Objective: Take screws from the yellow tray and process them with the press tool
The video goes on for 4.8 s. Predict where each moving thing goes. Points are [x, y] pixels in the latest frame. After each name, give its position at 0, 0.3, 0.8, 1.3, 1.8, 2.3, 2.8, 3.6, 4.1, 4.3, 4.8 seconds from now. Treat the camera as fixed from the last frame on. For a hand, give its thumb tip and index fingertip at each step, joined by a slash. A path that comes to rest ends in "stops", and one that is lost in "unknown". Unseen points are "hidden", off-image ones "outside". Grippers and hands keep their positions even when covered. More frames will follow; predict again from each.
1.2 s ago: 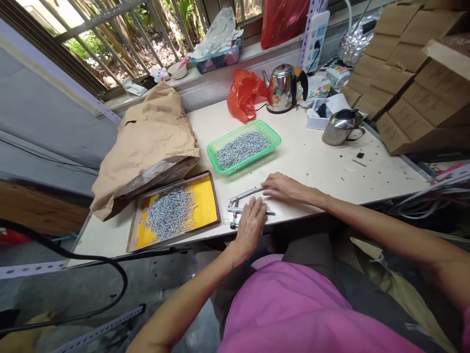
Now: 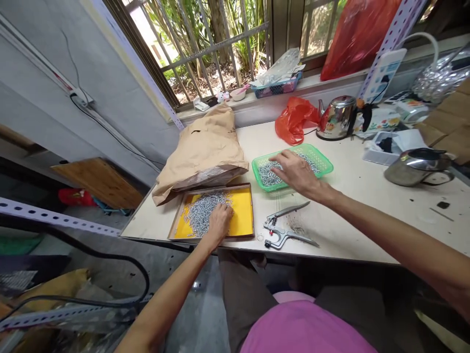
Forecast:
silver press pliers: [281, 227] [281, 227] [281, 227] [281, 225] [289, 224] [293, 223] [290, 225] [300, 217] [300, 219] [289, 221] [286, 223]
small silver screw: hidden hidden [234, 212] [266, 230] [278, 234] [280, 236] [281, 238] hidden hidden hidden hidden
left hand: [231, 213]/[232, 215] [230, 213]/[233, 215] [237, 212]/[232, 213] [267, 230]/[266, 234] [279, 234]/[275, 240] [285, 239]/[278, 242] [284, 238]/[279, 243] [299, 227]/[295, 212] [300, 225]/[298, 216] [314, 242]/[315, 230] [323, 274]/[325, 266]
right hand: [273, 168]/[270, 161] [246, 201]/[244, 202] [234, 206]/[233, 212] [292, 238]/[290, 231] [309, 229]/[307, 232] [306, 230]/[307, 224] [305, 232]/[300, 209] [306, 230]/[301, 213] [307, 227]/[304, 214] [307, 208]/[306, 206] [276, 237]/[280, 239]

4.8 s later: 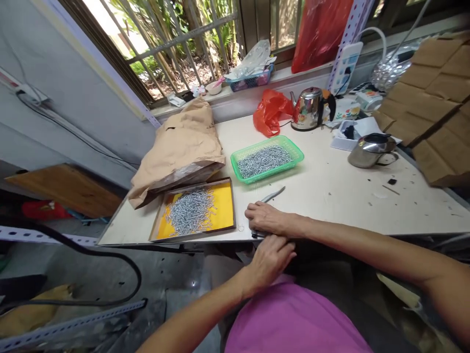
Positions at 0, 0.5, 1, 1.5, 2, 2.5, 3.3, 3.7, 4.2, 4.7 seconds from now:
silver press pliers: [260, 214] [260, 218] [262, 215] [265, 214] [266, 214] [265, 215] [276, 210] [276, 211] [264, 214] [262, 215]
small silver screw: hidden hidden [241, 220] [257, 225] [258, 227] [258, 228] hidden hidden hidden hidden
left hand: [293, 256]/[296, 248] [211, 210]/[215, 213] [241, 220]/[239, 223] [259, 225]/[253, 232] [263, 229]/[256, 234] [262, 230]/[255, 234] [275, 220]/[276, 200] [278, 216]/[276, 212] [290, 233]/[291, 218] [295, 258]/[298, 244]
right hand: [254, 228]/[258, 229] [247, 161]/[245, 157] [277, 222]/[274, 220] [279, 219]/[279, 221] [278, 225]/[274, 209] [281, 226]/[271, 195] [285, 222]/[281, 202] [284, 214]/[285, 214] [286, 198]/[285, 197] [257, 229]/[262, 231]

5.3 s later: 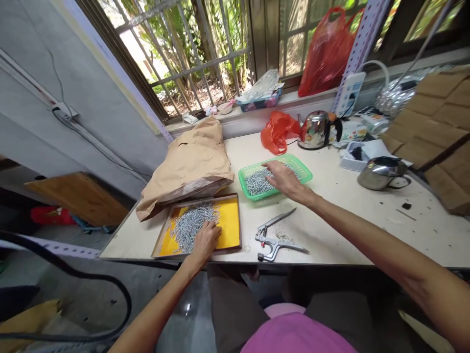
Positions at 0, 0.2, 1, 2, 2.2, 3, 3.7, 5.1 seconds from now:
silver press pliers: [273, 238] [273, 238] [282, 232] [283, 233] [283, 233] [297, 229] [283, 237] [281, 238]
left hand: [220, 231]/[220, 236] [218, 228]/[219, 233] [280, 245]/[273, 252] [285, 249]/[272, 253] [278, 245]/[271, 255] [294, 233]/[291, 230] [328, 289]/[325, 263] [234, 228]/[228, 230]
right hand: [267, 175]/[261, 168] [271, 204]/[267, 204] [293, 234]/[294, 235] [295, 239]/[285, 211] [293, 238]/[292, 220] [302, 231]/[302, 229] [274, 242]/[273, 243] [228, 223]/[227, 226]

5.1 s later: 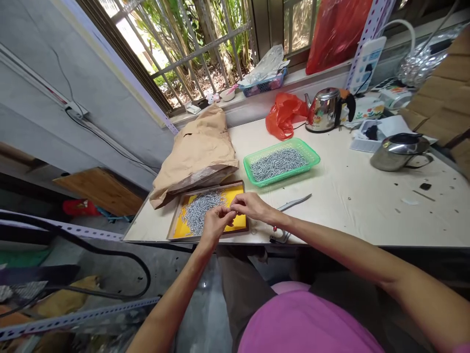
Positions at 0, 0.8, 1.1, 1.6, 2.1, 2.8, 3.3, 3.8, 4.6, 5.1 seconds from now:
silver press pliers: [283, 218] [283, 218] [286, 220] [291, 218] [289, 217] [288, 218] [301, 218] [301, 218] [284, 218] [283, 219]
small silver screw: [232, 209] [260, 220] [273, 227] [277, 229] [278, 228] [278, 229] hidden hidden hidden hidden
left hand: [238, 211]/[233, 214] [264, 222]/[260, 222] [279, 225]/[273, 228] [281, 228]/[274, 233] [283, 230]/[275, 233] [285, 229]/[274, 232] [298, 228]/[301, 209] [301, 224]/[300, 221] [313, 238]/[318, 234] [276, 230]/[268, 231]
right hand: [233, 207]/[233, 210] [278, 200]/[272, 202] [317, 223]/[310, 228] [322, 215]/[313, 220] [310, 197]/[304, 190] [315, 235]/[318, 210] [313, 227]/[316, 217] [310, 219]/[309, 221] [307, 199]/[308, 200] [306, 198]/[307, 200]

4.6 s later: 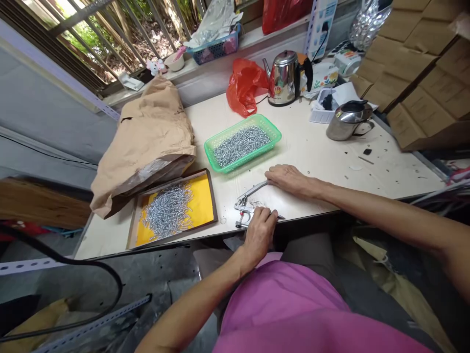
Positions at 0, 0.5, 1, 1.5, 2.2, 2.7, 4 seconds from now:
small silver screw: hidden hidden hidden [251, 188] [242, 213] [241, 216] hidden
left hand: [277, 220]/[281, 215] [244, 218]/[237, 220] [215, 185]/[215, 188] [249, 195]/[253, 191] [244, 211]/[239, 217] [246, 214]/[239, 221] [258, 213]/[264, 195]
right hand: [270, 181]/[271, 182] [270, 181]/[271, 182] [266, 183]/[264, 180] [260, 167]/[253, 179] [263, 189]/[258, 189] [265, 191]/[261, 185] [267, 213]/[255, 191]

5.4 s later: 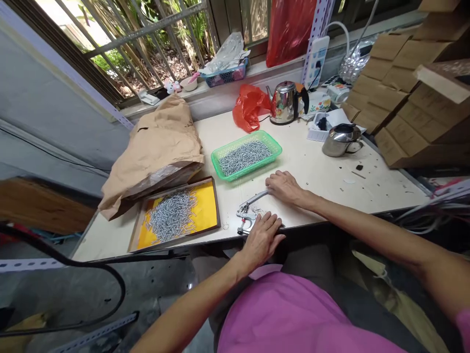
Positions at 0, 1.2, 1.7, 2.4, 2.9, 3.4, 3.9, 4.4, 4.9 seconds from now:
silver press pliers: [251, 212] [247, 214] [251, 209] [252, 208] [252, 209] [251, 210] [263, 206] [265, 205] [251, 210]
left hand: [284, 236]/[286, 221] [185, 207]/[189, 209] [243, 217]/[239, 223] [248, 219]/[243, 226] [250, 221]/[243, 229] [247, 220]/[241, 228] [266, 212]/[265, 197] [268, 206]/[265, 206] [284, 229]/[282, 215]
right hand: [267, 189]/[267, 187] [254, 203]/[254, 204] [263, 212]/[267, 215] [265, 212]/[266, 208] [268, 218]/[260, 189] [267, 213]/[266, 199] [273, 214]/[271, 198] [270, 203]/[272, 202] [268, 192]/[267, 190]

